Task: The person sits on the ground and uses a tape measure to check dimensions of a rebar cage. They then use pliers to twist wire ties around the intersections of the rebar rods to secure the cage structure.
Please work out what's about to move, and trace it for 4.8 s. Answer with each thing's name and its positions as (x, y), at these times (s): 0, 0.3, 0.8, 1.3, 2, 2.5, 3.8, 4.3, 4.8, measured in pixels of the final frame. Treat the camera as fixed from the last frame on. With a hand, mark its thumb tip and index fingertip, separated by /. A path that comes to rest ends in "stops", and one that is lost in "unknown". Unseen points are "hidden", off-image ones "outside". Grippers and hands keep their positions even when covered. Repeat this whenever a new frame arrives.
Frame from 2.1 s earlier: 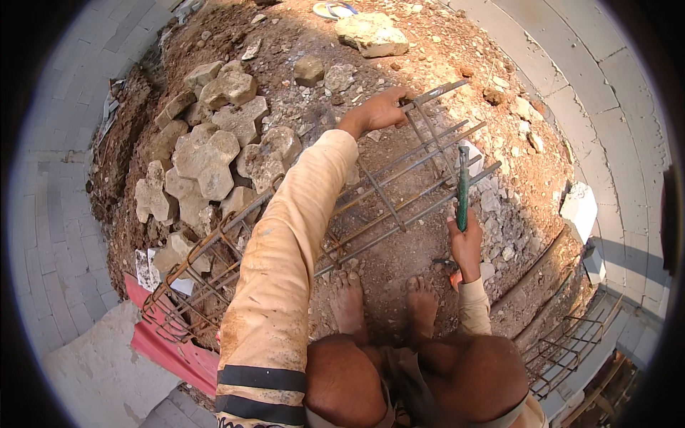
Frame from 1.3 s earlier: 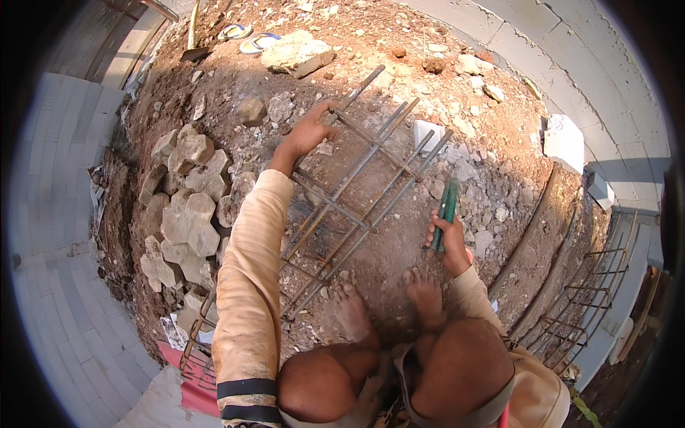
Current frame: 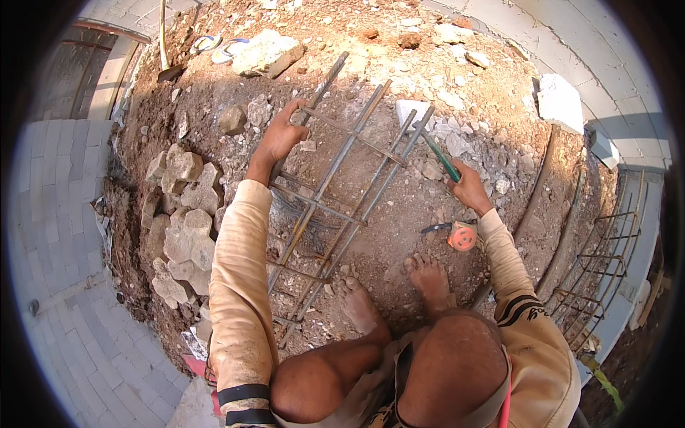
green-handled pliers: (440, 155) (439, 174) (444, 160) (421, 196) (410, 112) (378, 114) (474, 170) (458, 182) (458, 182)
left hand: (304, 133)/(306, 106) (306, 132)/(308, 105) (306, 133)/(307, 106) (306, 133)/(307, 106) (310, 131)/(310, 104) (309, 131)/(308, 105) (310, 131)/(308, 104) (316, 131)/(307, 100) (328, 119)/(319, 90)
right hand: (446, 183)/(448, 166) (441, 193)/(442, 176) (434, 189)/(436, 180) (439, 216)/(432, 203) (444, 128)/(434, 114) (411, 127)/(404, 112) (478, 196)/(486, 180) (432, 202)/(426, 190) (382, 217)/(379, 212)

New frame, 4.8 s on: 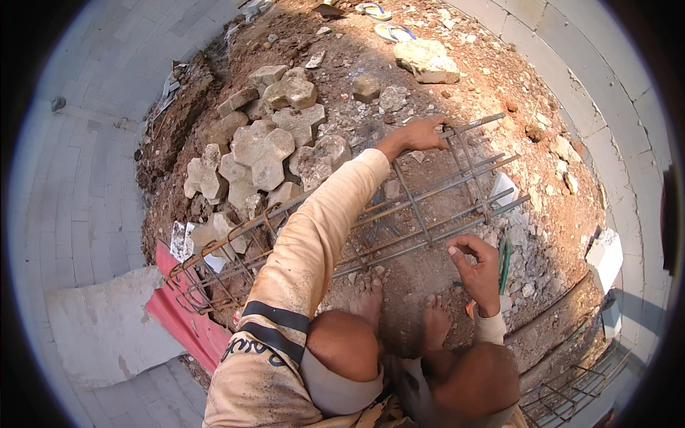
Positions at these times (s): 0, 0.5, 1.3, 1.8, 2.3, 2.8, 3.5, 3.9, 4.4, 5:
left hand: (442, 150)/(446, 123) (402, 136)/(408, 113) (399, 130)/(410, 113) (398, 129)/(410, 113) (402, 132)/(414, 115) (404, 132)/(416, 115) (403, 131)/(417, 115) (403, 135)/(417, 119) (429, 145)/(429, 111) (398, 170)/(390, 154)
right hand: (449, 250)/(449, 245) (406, 277)/(406, 275) (454, 349)/(455, 353) (431, 356)/(434, 361) (424, 372)/(427, 370) (427, 365)/(430, 362) (449, 390)/(455, 374) (453, 391)/(458, 387) (485, 328)/(489, 331) (410, 268)/(416, 267)

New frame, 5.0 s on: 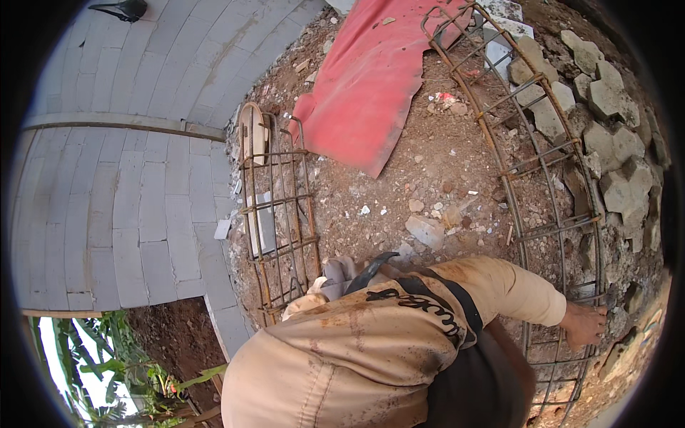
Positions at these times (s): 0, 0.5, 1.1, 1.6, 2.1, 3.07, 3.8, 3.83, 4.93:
orange tape measure: (442, 367) (442, 367) (442, 367) (442, 367) (442, 367) (442, 367) (442, 367) (442, 367) (457, 355)
left hand: (576, 346)/(588, 340) (569, 346)/(589, 337) (568, 346)/(591, 335) (566, 348)/(592, 335) (567, 348)/(591, 337) (566, 341)/(590, 330) (574, 320)/(597, 317) (575, 323)/(598, 319) (472, 350)/(470, 344)
right hand: (507, 337)/(506, 343) (498, 315)/(496, 321) (495, 308)/(490, 313) (491, 308)/(487, 310) (484, 314)/(485, 319) (488, 310)/(488, 317) (482, 315)/(478, 319) (483, 319)/(480, 322) (463, 366)/(471, 350)

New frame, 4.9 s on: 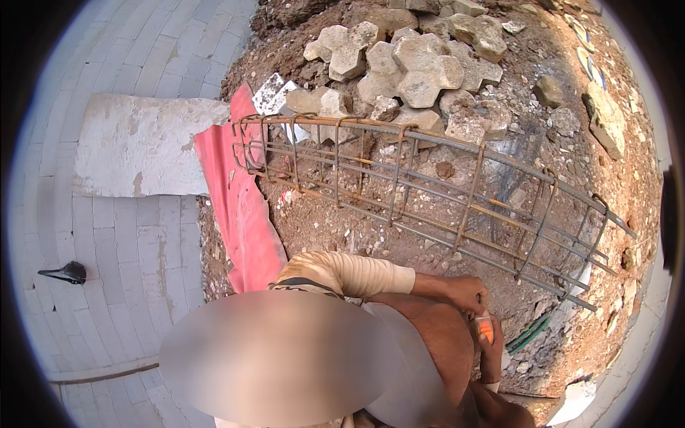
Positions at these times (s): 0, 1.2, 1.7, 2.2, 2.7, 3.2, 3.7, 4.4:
orange tape measure: (485, 330) (485, 278) (561, 287) (631, 256) (631, 253) (643, 260) (644, 255) (637, 245)
left hand: (479, 317)/(477, 314) (270, 149)/(277, 149) (277, 133)/(283, 135) (272, 128)/(275, 131) (279, 135)/(281, 130) (285, 119)/(291, 118) (285, 124)/(287, 125) (281, 133)/(282, 125)
right hand: (480, 336)/(482, 316) (472, 289)/(487, 249) (549, 300)/(558, 256) (625, 274)/(630, 238) (626, 269)/(631, 233) (633, 273)/(638, 241) (640, 271)/(643, 240) (631, 259)/(636, 225)

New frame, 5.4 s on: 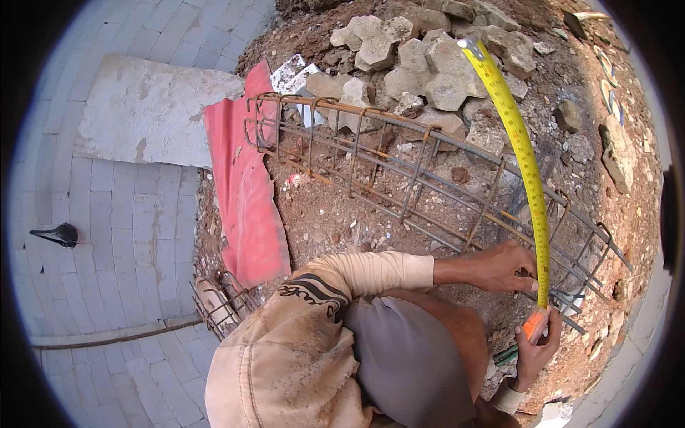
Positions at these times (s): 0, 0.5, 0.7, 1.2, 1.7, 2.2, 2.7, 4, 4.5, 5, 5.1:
green-handled pliers: (506, 354) (506, 354) (506, 354) (506, 354) (523, 342) (526, 340) (521, 354) (553, 368) (517, 333) (525, 337) (526, 338)
orange tape measure: (535, 325) (518, 352) (506, 355) (512, 362) stops
left hand: (533, 289)/(531, 282) (514, 315)/(554, 282) unknown
right hand: (519, 328)/(551, 308) (486, 353)/(508, 352) (474, 348)/(495, 345) (498, 355)/(504, 357) (503, 350)/(508, 354) (510, 344)/(513, 350) (512, 355)/(513, 352) (544, 374)/(539, 372) (487, 327)/(494, 326) (484, 332)/(494, 325) (484, 332)/(495, 326)

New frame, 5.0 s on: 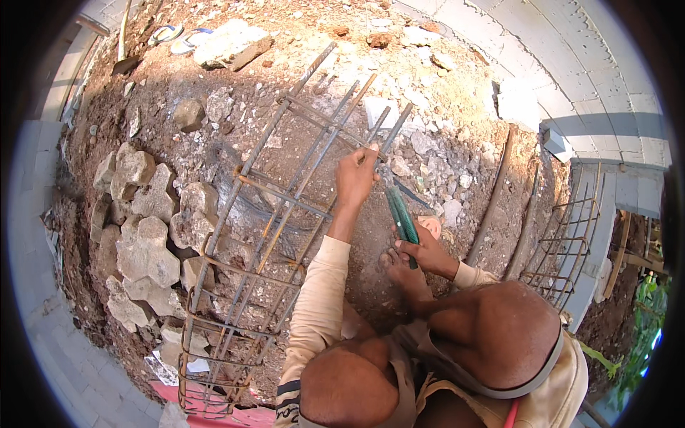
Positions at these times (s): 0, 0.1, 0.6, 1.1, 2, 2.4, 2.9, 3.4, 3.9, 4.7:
green-handled pliers: (399, 212) (400, 210) (405, 207) (419, 209) (429, 207) (434, 206) (410, 175) (413, 165) stops
left hand: (374, 145)/(375, 156) (374, 148)/(376, 158) (367, 168)/(366, 156) (379, 165)/(370, 158) (383, 162)/(382, 155) (361, 163)/(361, 161) (358, 164)/(367, 166) (363, 160)/(366, 158) (366, 163)/(371, 158) (362, 151)/(362, 151)
right hand: (397, 246)/(392, 230) (397, 245)/(393, 229) (415, 254)/(406, 203) (432, 260)/(415, 222) (436, 252)/(425, 210) (436, 250)/(427, 207) (409, 193)/(409, 168) (380, 169)/(373, 178) (386, 165)/(382, 170) (368, 117)/(369, 110)

